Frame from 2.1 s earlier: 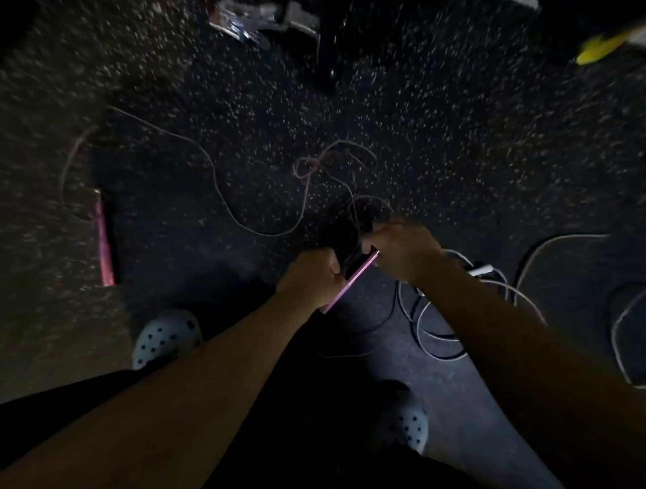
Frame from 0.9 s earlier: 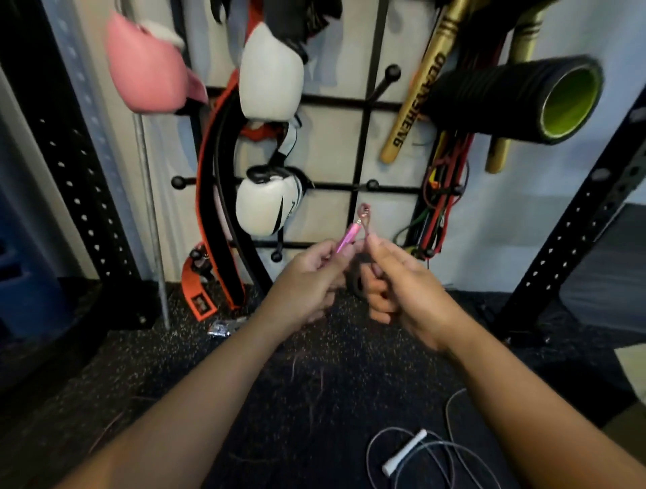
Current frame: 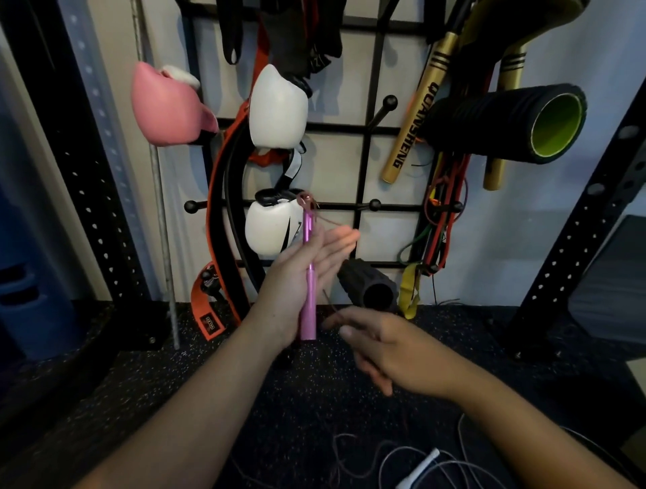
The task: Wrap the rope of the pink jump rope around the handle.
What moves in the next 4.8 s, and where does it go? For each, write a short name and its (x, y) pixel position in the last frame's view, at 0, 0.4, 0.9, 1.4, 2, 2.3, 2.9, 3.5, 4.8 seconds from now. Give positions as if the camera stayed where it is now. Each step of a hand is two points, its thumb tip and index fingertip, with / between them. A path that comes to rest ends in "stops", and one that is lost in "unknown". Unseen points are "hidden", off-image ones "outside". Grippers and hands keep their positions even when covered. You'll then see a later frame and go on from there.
pink jump rope: (309, 272) (339, 268) (329, 263) (335, 260) (318, 265) (325, 267) (321, 264) (309, 256) (294, 260)
left hand: (326, 233)/(353, 240) (356, 244)/(364, 288) (352, 261)/(371, 275) (357, 251)/(371, 282) (341, 257)/(349, 283) (353, 267)/(359, 287) (351, 261)/(365, 284) (328, 252)/(339, 264) (314, 212)/(331, 226)
right hand: (344, 326)/(326, 330) (355, 258)/(362, 271) (371, 244)/(377, 262) (378, 235)/(379, 254) (349, 273)/(349, 284) (364, 253)/(361, 261) (365, 245)/(358, 253) (332, 314)/(320, 316) (366, 262)/(363, 295)

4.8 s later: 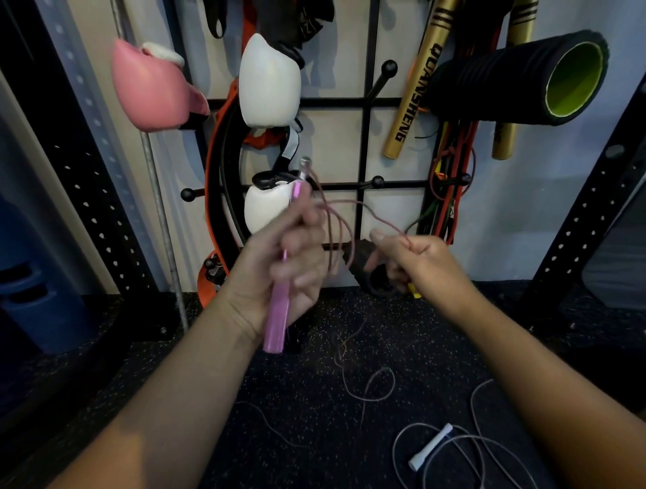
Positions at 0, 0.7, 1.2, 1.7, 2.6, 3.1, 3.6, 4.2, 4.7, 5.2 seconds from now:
pink jump rope: (291, 242) (319, 241) (314, 237) (312, 237) (311, 249) (309, 245) (309, 250) (297, 238) (322, 258) (311, 240)
left hand: (308, 187)/(327, 201) (345, 231)/(355, 260) (352, 230)/(367, 264) (353, 230)/(365, 269) (344, 243)/(342, 281) (354, 240)/(363, 273) (333, 198)/(334, 245) (328, 222)/(335, 255) (363, 266)/(370, 293) (351, 230)/(367, 273)
right hand: (368, 240)/(367, 275) (345, 263)/(368, 296) (376, 221)/(373, 226) (372, 217)/(368, 217) (363, 246)/(371, 248) (368, 220)/(376, 231) (370, 221)/(373, 243) (338, 273)/(335, 274) (375, 227)/(364, 225) (373, 224)/(374, 234)

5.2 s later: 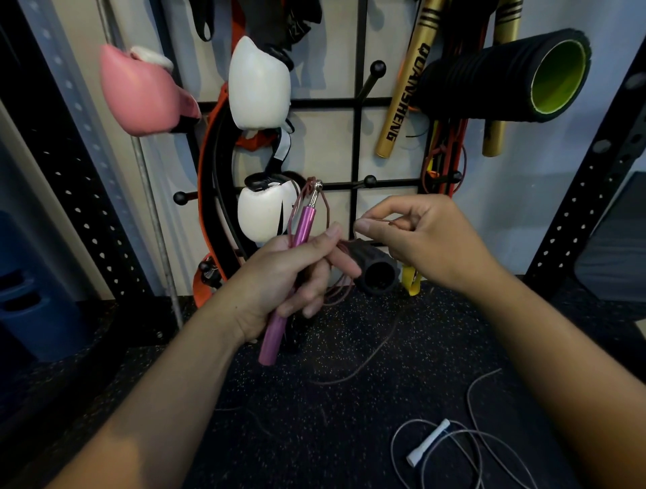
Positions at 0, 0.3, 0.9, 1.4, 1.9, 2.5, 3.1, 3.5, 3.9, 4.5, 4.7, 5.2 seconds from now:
pink jump rope: (301, 240) (306, 246) (273, 226) (305, 254) (304, 251) (304, 251) (310, 260) (301, 241) (292, 236) (251, 212) (272, 217) (289, 242)
left hand: (339, 229)/(356, 272) (348, 239)/(350, 286) (294, 211)/(314, 223) (347, 256)/(344, 293) (344, 252)/(355, 284) (350, 241)/(352, 285) (334, 250)/(337, 280) (348, 236)/(357, 276) (335, 220)/(353, 262) (253, 147)/(280, 134) (302, 199)/(320, 223) (337, 238)/(342, 277)
right hand: (362, 223)/(364, 233) (359, 222)/(359, 232) (321, 286)/(304, 286) (363, 232)/(367, 239) (360, 211)/(359, 227) (374, 203)/(364, 210) (343, 282)/(325, 293) (370, 215)/(380, 225) (375, 190)/(366, 204) (332, 261)/(333, 295) (316, 283)/(302, 296) (352, 205)/(358, 218)

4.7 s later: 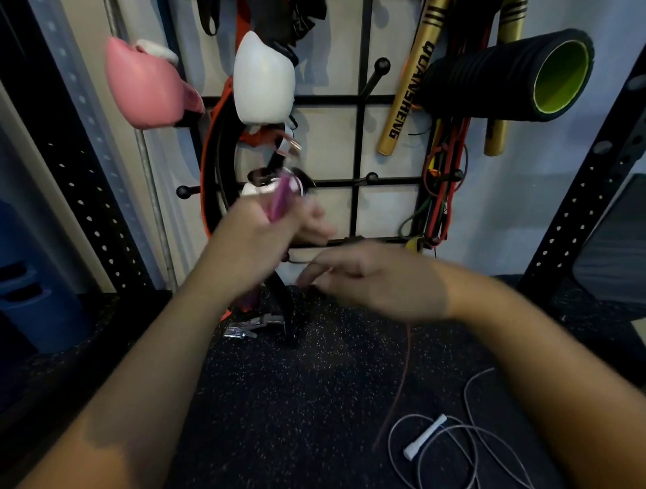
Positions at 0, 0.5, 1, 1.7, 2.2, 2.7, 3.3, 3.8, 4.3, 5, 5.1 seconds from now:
pink jump rope: (277, 210) (293, 234) (288, 230) (275, 217) (275, 223) (276, 225) (286, 223) (295, 241) (236, 192) (286, 235) (285, 234)
left hand: (306, 192)/(323, 216) (341, 230)/(345, 269) (337, 216)/(342, 262) (309, 200)/(318, 234) (325, 209)/(334, 244) (326, 208)/(334, 249) (328, 203)/(340, 251) (325, 194)/(339, 234) (276, 175)/(296, 190) (338, 227)/(345, 267) (333, 221)/(342, 259)
right hand: (319, 275)/(305, 287) (356, 199)/(362, 212) (377, 183)/(365, 190) (330, 266)/(309, 273) (367, 192)/(350, 206) (368, 191)/(357, 196) (381, 180)/(370, 198) (391, 169)/(383, 206) (314, 275)/(304, 297) (357, 203)/(358, 221) (359, 194)/(370, 228)

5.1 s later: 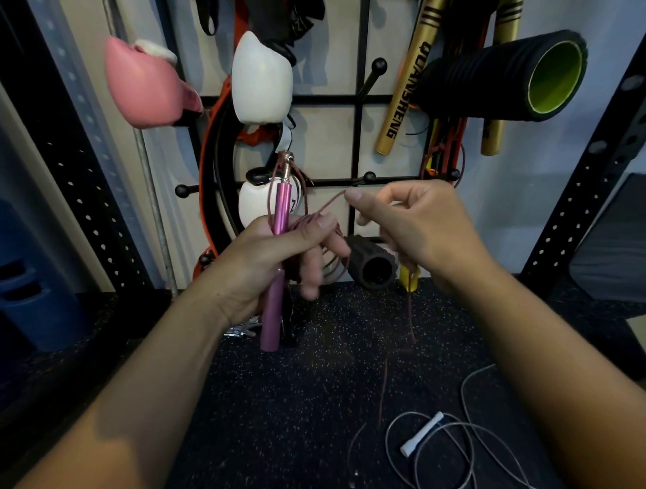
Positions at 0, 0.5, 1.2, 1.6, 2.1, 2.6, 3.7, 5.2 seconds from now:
pink jump rope: (282, 231) (292, 238) (267, 217) (285, 242) (285, 240) (283, 245) (240, 203) (305, 249)
left hand: (329, 217)/(337, 255) (310, 198)/(329, 231) (298, 202)/(312, 219) (335, 235)/(328, 273) (331, 236)/(329, 272) (318, 214)/(327, 252) (273, 178)/(294, 189) (311, 191)/(318, 226)
right hand: (354, 191)/(365, 225) (370, 181)/(382, 226) (313, 270)/(304, 290) (325, 233)/(345, 253) (336, 219)/(360, 238) (350, 193)/(366, 226) (304, 284)/(297, 297) (341, 227)/(335, 243)

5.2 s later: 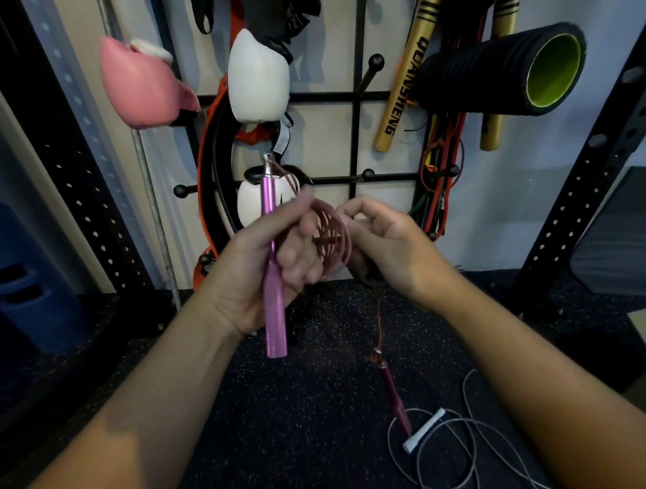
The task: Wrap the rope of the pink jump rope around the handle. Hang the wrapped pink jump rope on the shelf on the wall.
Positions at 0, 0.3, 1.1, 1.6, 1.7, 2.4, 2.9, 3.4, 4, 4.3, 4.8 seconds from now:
pink jump rope: (303, 247) (262, 217) (299, 251) (329, 274) (332, 274) (317, 270) (315, 263) (323, 269) (332, 262) (337, 263) (362, 252)
left hand: (307, 189)/(315, 224) (286, 188)/(312, 193) (325, 231)/(310, 299) (339, 228)/(329, 273) (332, 224)/(332, 268) (342, 216)/(355, 254) (324, 209)/(342, 245) (350, 228)/(352, 244) (341, 215)/(351, 240) (342, 226)/(352, 238) (358, 228)/(361, 213)
right hand: (339, 224)/(333, 241) (308, 286)/(307, 297) (328, 271)/(322, 272) (342, 235)/(327, 250) (346, 227)/(316, 260) (340, 230)/(330, 267) (338, 227)/(335, 260) (349, 227)/(335, 258) (352, 224)/(341, 254) (352, 224)/(347, 255) (387, 216)/(371, 241)

